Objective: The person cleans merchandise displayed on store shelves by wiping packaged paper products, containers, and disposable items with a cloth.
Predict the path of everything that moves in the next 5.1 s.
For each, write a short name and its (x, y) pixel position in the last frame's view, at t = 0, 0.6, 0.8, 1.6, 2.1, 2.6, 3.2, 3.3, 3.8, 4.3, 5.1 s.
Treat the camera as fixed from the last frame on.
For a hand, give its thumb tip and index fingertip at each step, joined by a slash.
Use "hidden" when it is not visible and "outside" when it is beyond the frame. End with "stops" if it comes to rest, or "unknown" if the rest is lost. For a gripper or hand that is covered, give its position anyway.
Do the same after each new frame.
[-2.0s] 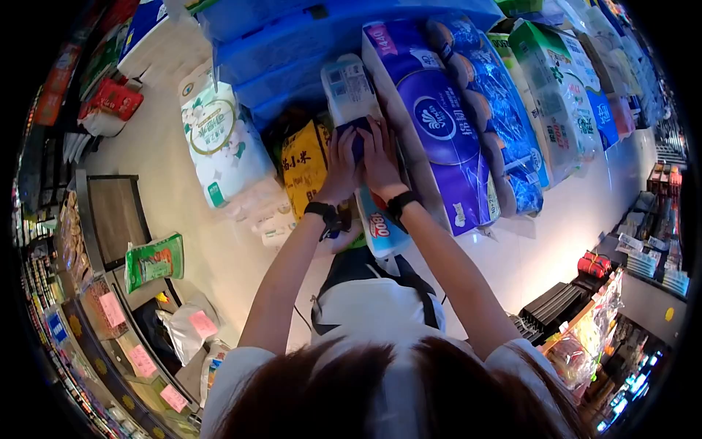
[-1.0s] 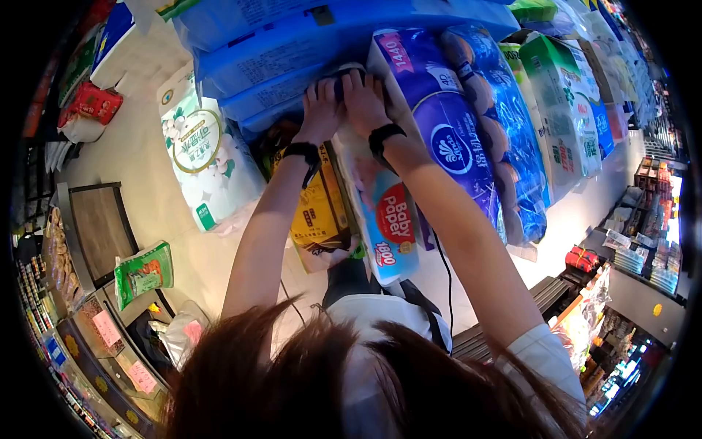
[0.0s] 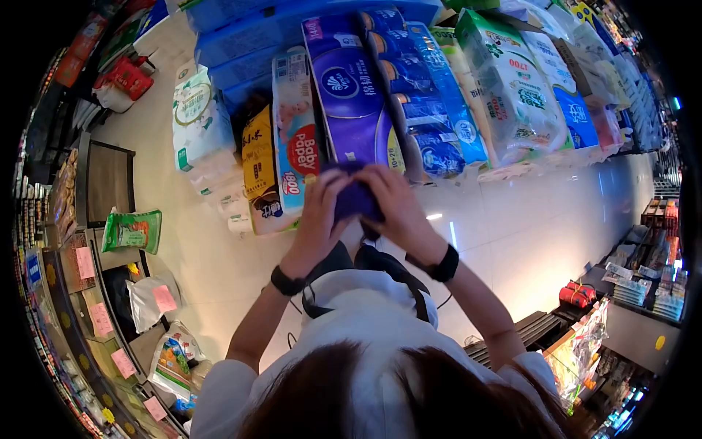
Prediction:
purple cleaning cloth: (355, 194) (360, 142) (348, 104) (328, 23) (328, 43) (364, 161) (446, 140) (443, 138) (425, 79) (393, 28) (428, 11)
left hand: (351, 211)/(347, 178) (365, 162)/(355, 125) (356, 125)/(344, 89) (329, 35)/(324, 14) (330, 53)/(323, 31) (368, 178)/(362, 146) (437, 156)/(447, 123) (433, 156)/(441, 122) (416, 97)/(419, 63) (384, 43)/(386, 17) (414, 16)/(424, 1)
right hand: (366, 215)/(359, 177) (372, 159)/(363, 123) (359, 124)/(351, 87) (331, 34)/(333, 13) (337, 53)/(337, 33) (386, 170)/(370, 142) (460, 153)/(451, 123) (459, 149)/(448, 119) (441, 89)/(429, 64) (408, 36)/(398, 16) (429, 15)/outside

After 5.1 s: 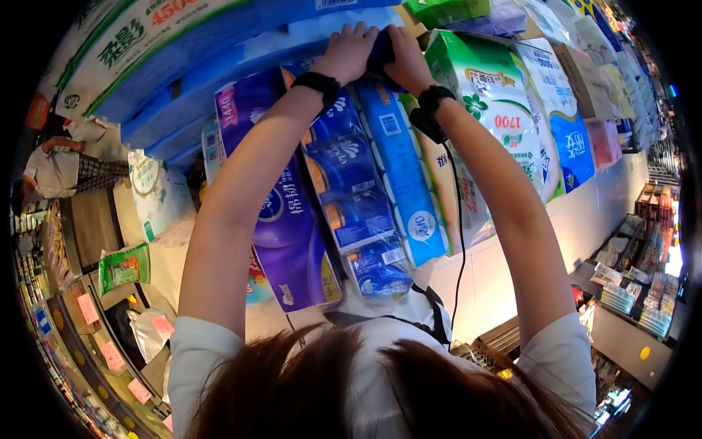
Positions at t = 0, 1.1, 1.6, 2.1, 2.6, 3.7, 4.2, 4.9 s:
purple cleaning cloth: (380, 49) (427, 227) (517, 278) (531, 205) (528, 158) (481, 47) (517, 138) (571, 202)
left hand: (358, 58)/(373, 32) (417, 271)/(420, 233) (506, 296)/(517, 262) (519, 225)/(535, 193) (517, 178)/(531, 138) (471, 57)/(474, 37) (501, 160)/(507, 123) (564, 219)/(576, 194)
right hand: (380, 55)/(380, 29) (442, 254)/(440, 234) (521, 282)/(522, 266) (532, 211)/(537, 194) (535, 162)/(532, 141) (495, 57)/(488, 37) (531, 147)/(522, 131) (575, 208)/(577, 197)

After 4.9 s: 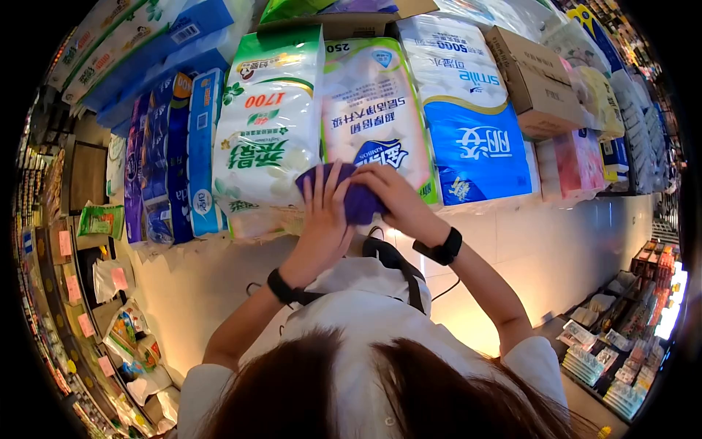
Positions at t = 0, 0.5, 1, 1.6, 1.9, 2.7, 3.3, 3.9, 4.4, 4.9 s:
purple cleaning cloth: (351, 192) (385, 183) (386, 138) (380, 66) (377, 50) (383, 63) (431, 134) (477, 182) (461, 122) (446, 62)
left hand: (354, 221)/(348, 177) (377, 211)/(371, 178) (383, 153)/(368, 126) (382, 76)/(366, 59) (381, 59)/(364, 45) (383, 69)/(368, 58) (432, 151)/(412, 124) (473, 193)/(464, 170) (458, 127)/(441, 106) (446, 63)/(430, 47)
right hand: (374, 206)/(357, 182) (390, 209)/(380, 176) (392, 155)/(384, 125) (387, 79)/(379, 54) (382, 58)/(378, 38) (387, 73)/(384, 52) (440, 148)/(434, 126) (485, 194)/(478, 174) (468, 133)/(462, 107) (455, 68)/(446, 47)

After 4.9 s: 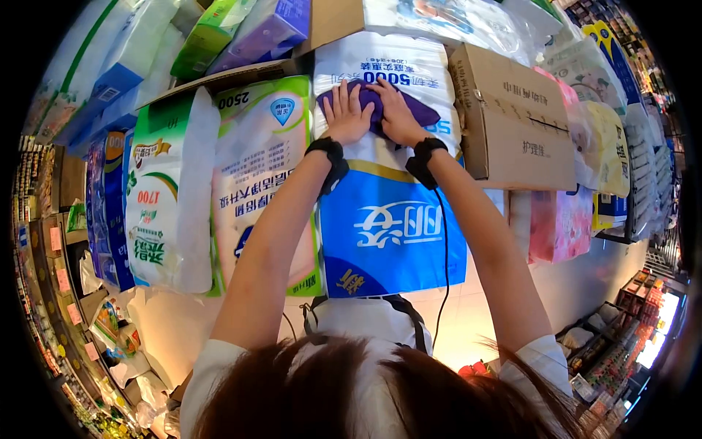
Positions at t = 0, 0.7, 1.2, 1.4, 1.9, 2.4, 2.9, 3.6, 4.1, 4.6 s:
purple cleaning cloth: (372, 105) (396, 56) (420, 84) (418, 110) (417, 183) (447, 268) (474, 269) (482, 230) (462, 208) (494, 209)
left hand: (372, 107)/(355, 84) (402, 57)/(389, 41) unknown
right hand: (382, 114)/(369, 86) (410, 70)/(400, 44) (422, 104)/(426, 77) (420, 127)/(424, 97) (421, 204)/(422, 177) (453, 282)/(450, 268) (487, 285)/(489, 267) (495, 238)/(492, 221) (586, 257)/(578, 249) (628, 296)/(624, 292)

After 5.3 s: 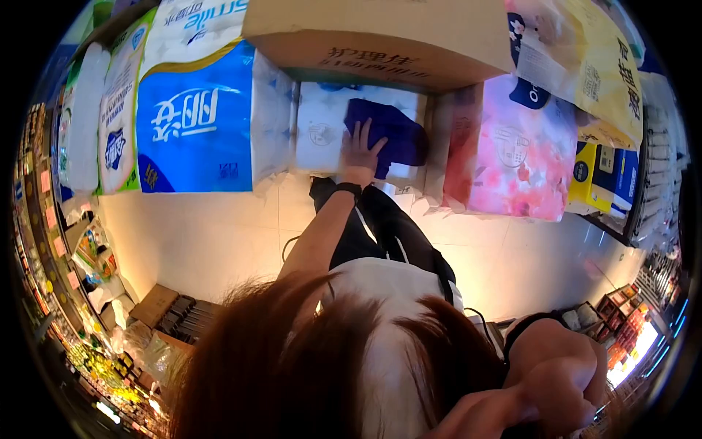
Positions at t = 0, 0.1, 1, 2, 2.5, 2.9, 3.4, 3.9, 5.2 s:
purple cleaning cloth: (385, 134) (369, 136) (401, 152) (328, 154) (394, 200) (514, 219) (537, 170) (550, 101) (525, 101)
left hand: (373, 157)/(385, 139) (359, 160)/(367, 139) (393, 178)/(407, 165) (323, 183)/(325, 164) (383, 218)/(395, 202) (479, 255)/(529, 243) (511, 205)/(531, 164) (552, 115)/(555, 78) (521, 115)/(540, 82)
right hand: outside/(544, 438) outside (533, 372)/(552, 402) (331, 180)/(326, 157) (398, 226)/(403, 200) (511, 269)/(532, 236) (521, 195)/(540, 162) (539, 104)/(550, 78) (511, 113)/(517, 77)

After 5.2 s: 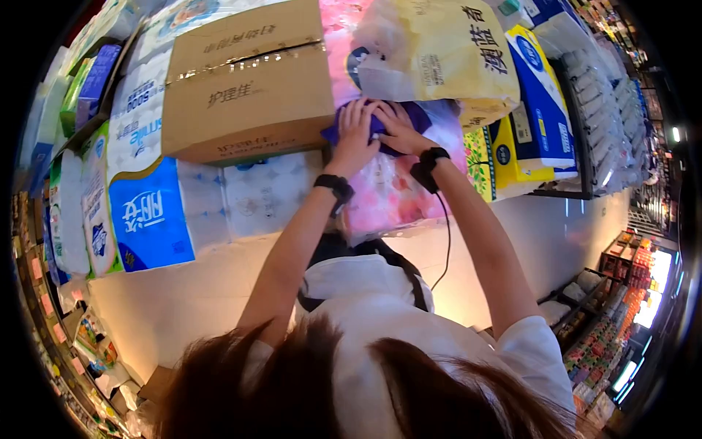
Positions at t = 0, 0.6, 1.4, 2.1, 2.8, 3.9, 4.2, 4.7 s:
purple cleaning cloth: (377, 124) (401, 206) (439, 166) (415, 114) (435, 198) (389, 126) (388, 113) (411, 176)
left hand: (375, 138)/(376, 102) (396, 234)/(410, 199) (441, 185)/(450, 152) (418, 124)/(408, 92) (435, 217)/(439, 192) (391, 140)/(388, 109) (388, 123)/(383, 93) (404, 193)/(416, 163)
right hand: (375, 138)/(367, 106) (403, 231)/(399, 200) (443, 182)/(443, 155) (418, 121)/(410, 97) (436, 215)/(428, 194) (389, 141)/(383, 110) (387, 122)/(384, 95) (412, 193)/(410, 165)

